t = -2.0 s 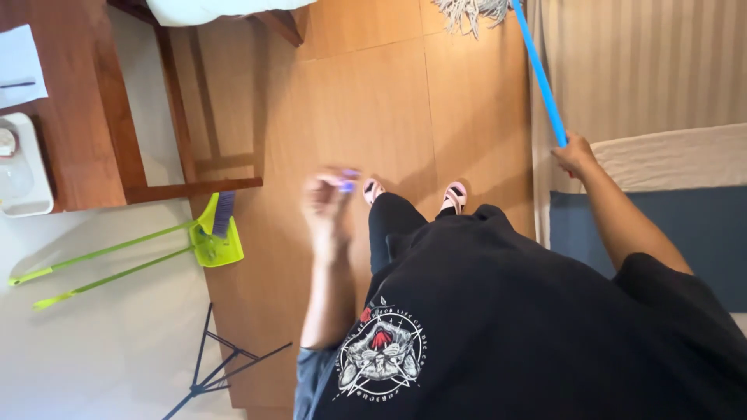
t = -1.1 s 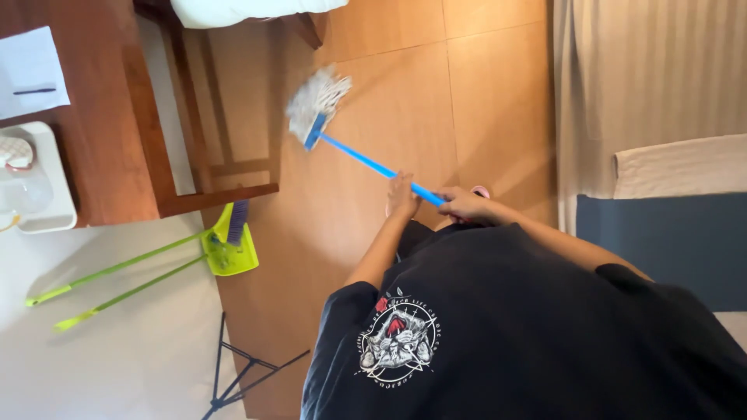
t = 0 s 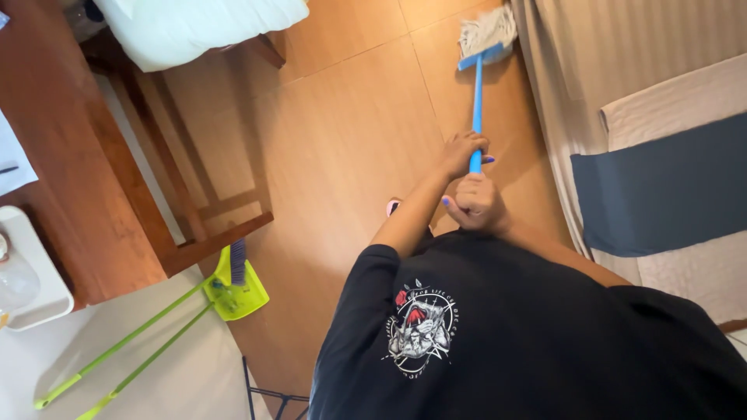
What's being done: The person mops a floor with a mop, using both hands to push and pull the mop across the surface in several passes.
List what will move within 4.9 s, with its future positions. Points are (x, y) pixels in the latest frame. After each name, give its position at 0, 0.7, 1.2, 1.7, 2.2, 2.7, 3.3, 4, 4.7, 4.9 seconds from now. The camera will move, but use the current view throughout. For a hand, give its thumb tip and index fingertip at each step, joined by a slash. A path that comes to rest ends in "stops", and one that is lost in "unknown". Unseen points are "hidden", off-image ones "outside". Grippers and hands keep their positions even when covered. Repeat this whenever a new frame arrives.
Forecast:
string mop with blue handle: (477, 99) (331, 187) (353, 160) (429, 115) (353, 217) (353, 160) (361, 152) (332, 192) (416, 104) (480, 46)
left hand: (493, 158)/(483, 151) (406, 189)/(394, 194) (414, 160)/(404, 166) (464, 159)/(449, 157) (419, 209)/(406, 216) (408, 162)/(396, 173) (412, 176)/(396, 178) (391, 196)/(382, 197) (437, 179)/(427, 178) (449, 165)/(439, 164)
right hand: (446, 199)/(470, 212) (417, 206)/(443, 210) (410, 208)/(440, 209) (428, 203)/(452, 214) (409, 252)/(438, 244) (393, 238)/(425, 229) (389, 237)/(414, 233) (392, 209)/(389, 210) (485, 134)/(485, 136) (531, 89)/(529, 90)

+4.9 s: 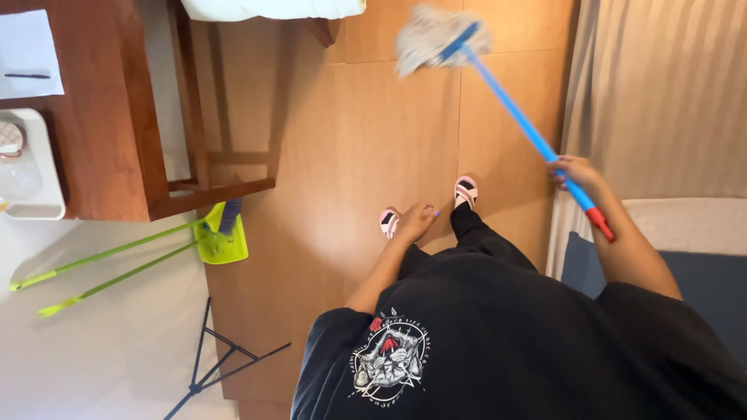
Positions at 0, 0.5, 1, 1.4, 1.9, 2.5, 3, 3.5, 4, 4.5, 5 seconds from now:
string mop with blue handle: (511, 108) (526, 91) (413, 173) (456, 126) (553, 44) (450, 72) (444, 110) (437, 116) (526, 113) (496, 127) (413, 182)
left hand: (437, 213)/(430, 207) (485, 213)/(479, 203) (491, 209)/(485, 188) (479, 209)/(473, 195) (495, 205)/(490, 194) (497, 195)/(492, 180) (511, 195)/(516, 153) (512, 202)/(498, 197) (537, 216)/(520, 211) (519, 216)/(504, 218) (531, 237)/(508, 239)
right hand: (544, 168)/(542, 168) (526, 158)/(533, 151) (478, 209)/(469, 203) (509, 176)/(506, 171) (532, 112)/(534, 114) (496, 143)/(493, 132) (499, 159)/(488, 163) (449, 166)/(445, 153) (504, 163)/(503, 155) (478, 160)/(479, 155) (436, 203)/(431, 200)

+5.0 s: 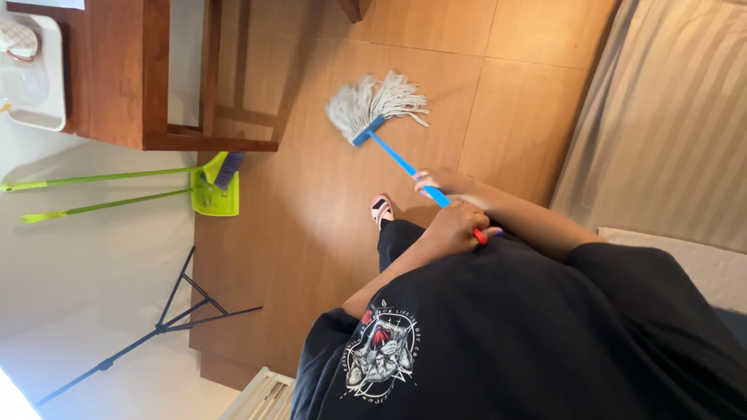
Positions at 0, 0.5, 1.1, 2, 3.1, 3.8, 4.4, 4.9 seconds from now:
string mop with blue handle: (399, 160) (482, 119) (509, 114) (445, 138) (415, 151) (486, 108) (510, 107) (380, 131)
left hand: (497, 231)/(475, 229) (520, 228)/(500, 221) (494, 196)/(477, 201) (510, 218)/(488, 215) (482, 209)/(468, 216) (513, 212)/(502, 210) (489, 192)/(479, 194) (451, 195)/(442, 204)
right hand: (421, 189)/(418, 185) (479, 169)/(476, 163) (482, 152)/(484, 143) (453, 175)/(449, 167) (421, 177)/(421, 173) (478, 151)/(478, 142) (478, 151)/(481, 138) (403, 164)/(400, 158)

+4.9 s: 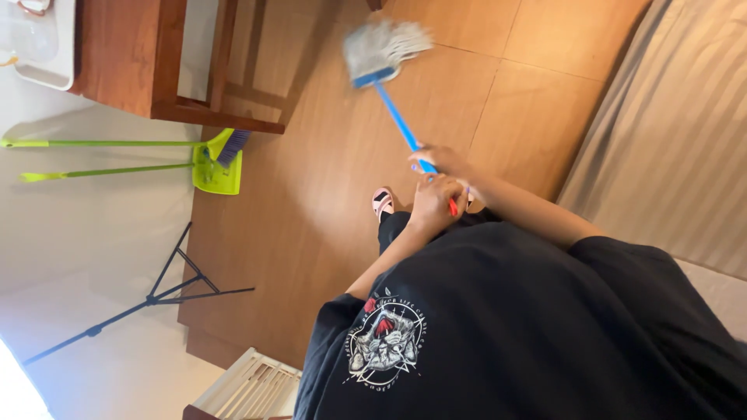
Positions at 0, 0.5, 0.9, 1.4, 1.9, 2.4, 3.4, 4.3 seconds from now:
string mop with blue handle: (399, 123) (389, 158) (494, 118) (503, 127) (405, 136) (478, 134) (407, 119) (425, 120)
left hand: (466, 193)/(456, 201) (493, 190)/(482, 193) (538, 221)/(521, 216) (507, 214)/(493, 212) (491, 209)/(478, 212) (495, 220)/(474, 215) (452, 207)/(443, 214) (493, 171)/(488, 150)
right hand: (417, 159)/(414, 152) (423, 184)/(419, 180) (493, 172)/(489, 163) (481, 161)/(484, 158) (429, 176)/(428, 169) (467, 177)/(466, 170) (413, 169)/(415, 166) (497, 186)/(495, 175)

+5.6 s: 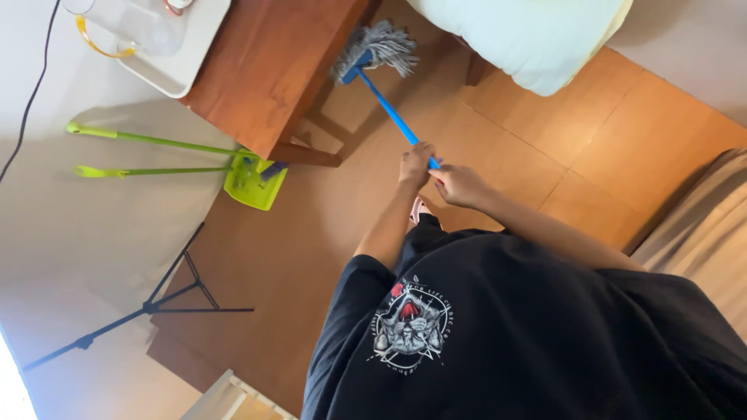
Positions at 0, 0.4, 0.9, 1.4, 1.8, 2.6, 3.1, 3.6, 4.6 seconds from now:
string mop with blue handle: (389, 110) (356, 106) (337, 103) (358, 18) outside (369, 99) outside (360, 79) (312, 137)
left hand: (443, 159)/(436, 157) (421, 126)/(415, 120) (406, 105)/(393, 93) (410, 23)/(403, 25) outside (409, 61)/(405, 75) outside/(404, 9) (414, 56)/(410, 69) (349, 94)/(350, 108)
right hand: (438, 181)/(432, 171) (411, 109)/(420, 119) (385, 49)/(396, 68) outside outside outside outside outside (284, 38)/(308, 43)

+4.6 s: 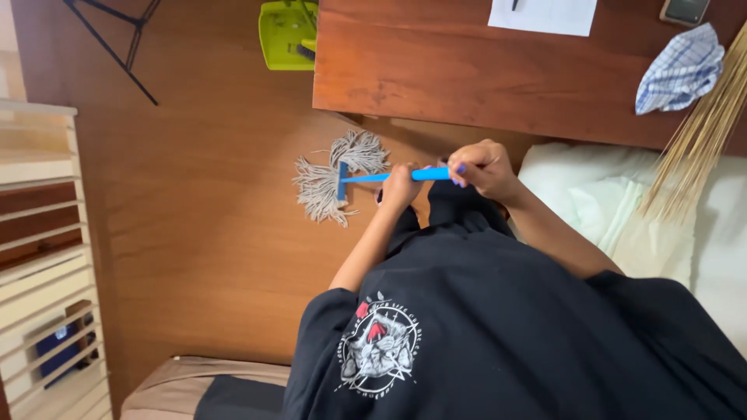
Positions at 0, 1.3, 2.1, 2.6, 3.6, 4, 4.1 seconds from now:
string mop with blue handle: (373, 178) (399, 135) (393, 149) (399, 131) (388, 170) stops
left hand: (431, 170)/(419, 174) (419, 151)/(412, 151) (409, 152)/(405, 154) (421, 140)/(416, 138) (433, 139)/(426, 150) (420, 153)/(416, 163) (417, 158)/(413, 168)
right hand: (457, 159)/(462, 174) (450, 109)/(462, 121) (435, 116)/(453, 116) (446, 118)/(460, 118) (469, 138)/(467, 131) (448, 167)/(442, 154) (445, 169)/(443, 152)

